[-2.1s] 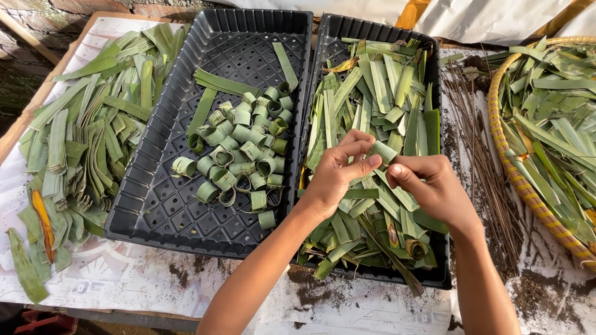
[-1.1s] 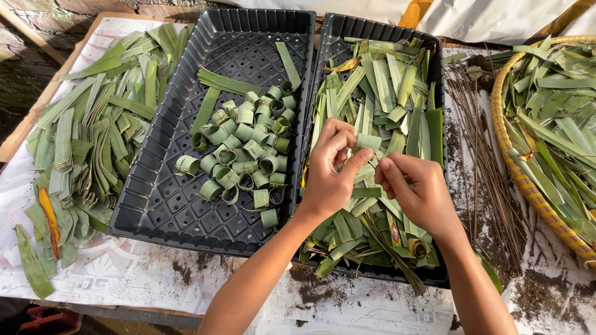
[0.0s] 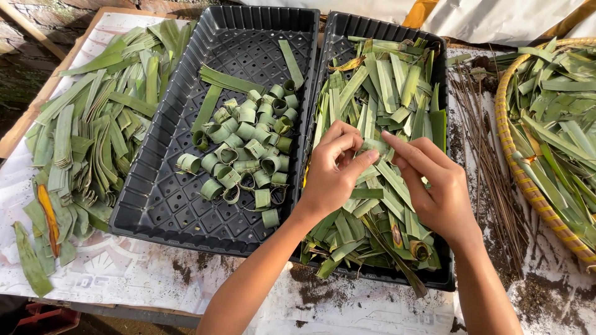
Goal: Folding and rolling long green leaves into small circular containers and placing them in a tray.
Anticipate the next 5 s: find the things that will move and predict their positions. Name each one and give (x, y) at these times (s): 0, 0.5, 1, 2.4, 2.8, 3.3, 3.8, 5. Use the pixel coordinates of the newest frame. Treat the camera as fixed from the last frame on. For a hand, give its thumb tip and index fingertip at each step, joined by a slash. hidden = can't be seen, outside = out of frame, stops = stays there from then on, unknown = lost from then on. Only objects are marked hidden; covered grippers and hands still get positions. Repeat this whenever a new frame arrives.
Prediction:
green leaf ring: (374, 147) (375, 148) (373, 147) (352, 160) (257, 152) hidden hidden hidden
left hand: (376, 151)/(361, 163) (378, 152)/(365, 164) (379, 150)/(362, 166) (340, 163)/(341, 161) (246, 152)/(252, 151) (252, 149)/(259, 140) (341, 150)/(335, 138) (328, 166)/(337, 154)
right hand: (404, 158)/(385, 141) (397, 158)/(386, 144) (404, 163)/(392, 175) (371, 168)/(368, 170) (326, 192)/(327, 195) (336, 187)/(337, 187) (354, 136)/(352, 108) (357, 152)/(353, 134)

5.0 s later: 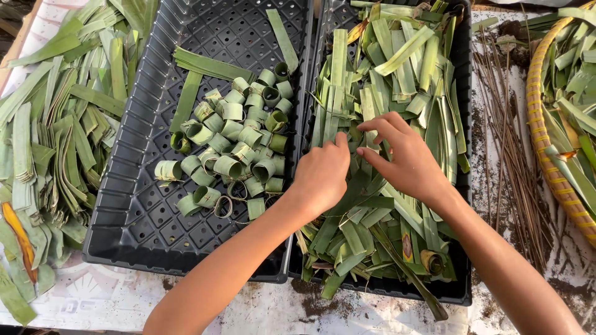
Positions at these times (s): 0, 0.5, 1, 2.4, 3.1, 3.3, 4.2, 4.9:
rollable green leaf strip: (352, 191) (375, 155) (392, 180) (371, 169) (395, 167) (406, 160) (350, 172) (369, 170)
left hand: (329, 166)/(339, 151) (364, 165)/(366, 169) (385, 174)/(400, 166) (360, 163)/(373, 150) (371, 172)/(387, 155) (392, 179)/(399, 170) (345, 177)/(346, 177) (364, 177)/(364, 170)
right hand: (362, 151)/(358, 130) (400, 130)/(405, 126) (416, 162)/(398, 165) (367, 193)/(368, 169) (393, 170)/(403, 182) (401, 166)/(408, 177) (346, 227)/(346, 220) (386, 183)/(373, 189)

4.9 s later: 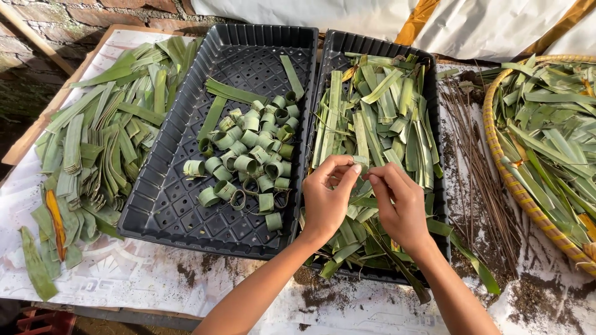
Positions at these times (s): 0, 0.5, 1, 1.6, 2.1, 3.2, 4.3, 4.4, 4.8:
rollable green leaf strip: (360, 163) (367, 151) (365, 159) (370, 161) (361, 153) (370, 158) (369, 170) stops
thin brown pinning stick: (365, 174) (372, 161) hidden hidden (370, 164) (371, 166) hidden hidden hidden
left hand: (357, 168)/(357, 164) (363, 157)/(367, 154) (368, 166)/(375, 167) (371, 169)/(379, 173) (361, 161)/(367, 161) (359, 160)/(366, 157) (359, 174)/(369, 171) (366, 174)/(372, 170) (362, 170)/(366, 169)
right hand: (374, 173)/(364, 178) (383, 166)/(373, 170) (384, 174)/(375, 183) (384, 176)/(376, 185) (381, 171)/(373, 178) (385, 167)/(375, 180) (382, 173)/(376, 186) (383, 171)/(377, 184) (376, 173)/(372, 185)

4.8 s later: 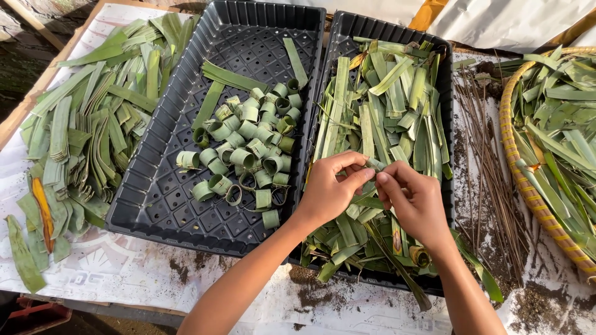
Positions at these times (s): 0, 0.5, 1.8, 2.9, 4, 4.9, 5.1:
rollable green leaf strip: (375, 166) (374, 168) (372, 162) (374, 169) (243, 137) hidden hidden
left hand: (368, 171)/(372, 170) (374, 170)/(373, 171) (372, 164)/(370, 168) (374, 170)/(374, 175) (238, 143)/(236, 135) (332, 171)/(335, 173) (357, 159)/(359, 156)
right hand: (383, 174)/(378, 187) (379, 176)/(386, 185) (384, 172)/(379, 186) (382, 178)/(377, 188) (359, 182)/(346, 182) (372, 163)/(358, 168) (394, 150)/(384, 154)

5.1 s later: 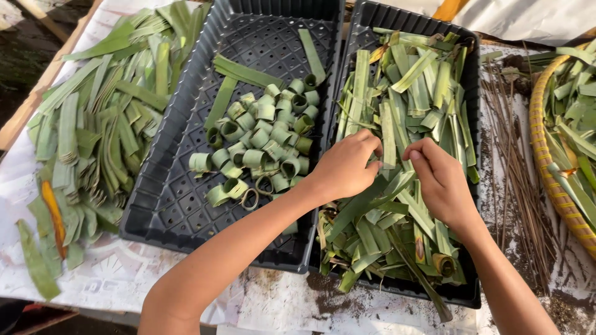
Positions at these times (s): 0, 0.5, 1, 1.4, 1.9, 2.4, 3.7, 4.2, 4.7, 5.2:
dark green leaf strip: hidden (396, 126) (408, 126) (425, 129) (418, 152) (410, 184) (403, 169) (387, 168) (395, 171) (396, 171)
pale green leaf strip: hidden (389, 117) (396, 109) (374, 119) (428, 134) stops
left hand: (376, 162)/(378, 158) (378, 150)/(383, 138) (407, 143)/(402, 149) (387, 149)/(379, 159) (396, 180)/(389, 188) (402, 195)/(411, 179) (389, 179)/(393, 187) (383, 167)/(389, 171) (388, 176)/(397, 179) (387, 179)/(395, 184)
right hand: (417, 153)/(406, 157) (399, 149)/(408, 144) (411, 149)/(421, 174) (421, 149)/(433, 176) (431, 150)/(421, 159) (432, 154)/(425, 150) (407, 170)/(408, 158) (405, 181)/(392, 166) (393, 179)/(410, 167) (391, 179)/(401, 191)

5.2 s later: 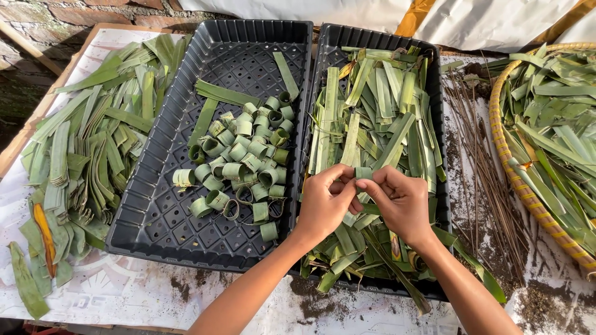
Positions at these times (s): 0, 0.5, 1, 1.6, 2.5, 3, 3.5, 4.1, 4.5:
dark green leaf strip: (363, 174) (372, 169) (354, 160) (351, 163) (353, 173) (352, 168) (357, 172) (361, 172) (357, 177)
thin brown pinning stick: hidden hidden (363, 170) hidden hidden (356, 183) (364, 183) (364, 186) (360, 190)
left hand: (354, 181)/(362, 185) (368, 182)/(366, 176) (348, 171)/(348, 166) (350, 171)/(352, 169) (347, 180)/(347, 178) (347, 175)/(348, 175) (357, 184)/(359, 183) (351, 175)/(358, 175) (351, 175)/(356, 173)
right hand: (361, 182)/(372, 193) (370, 171)/(379, 186) (396, 168)/(374, 170) (372, 190)/(355, 160) (358, 191)/(360, 180) (366, 185)/(358, 191) (375, 188)/(368, 197) (380, 183)/(369, 190) (371, 181)/(368, 195)

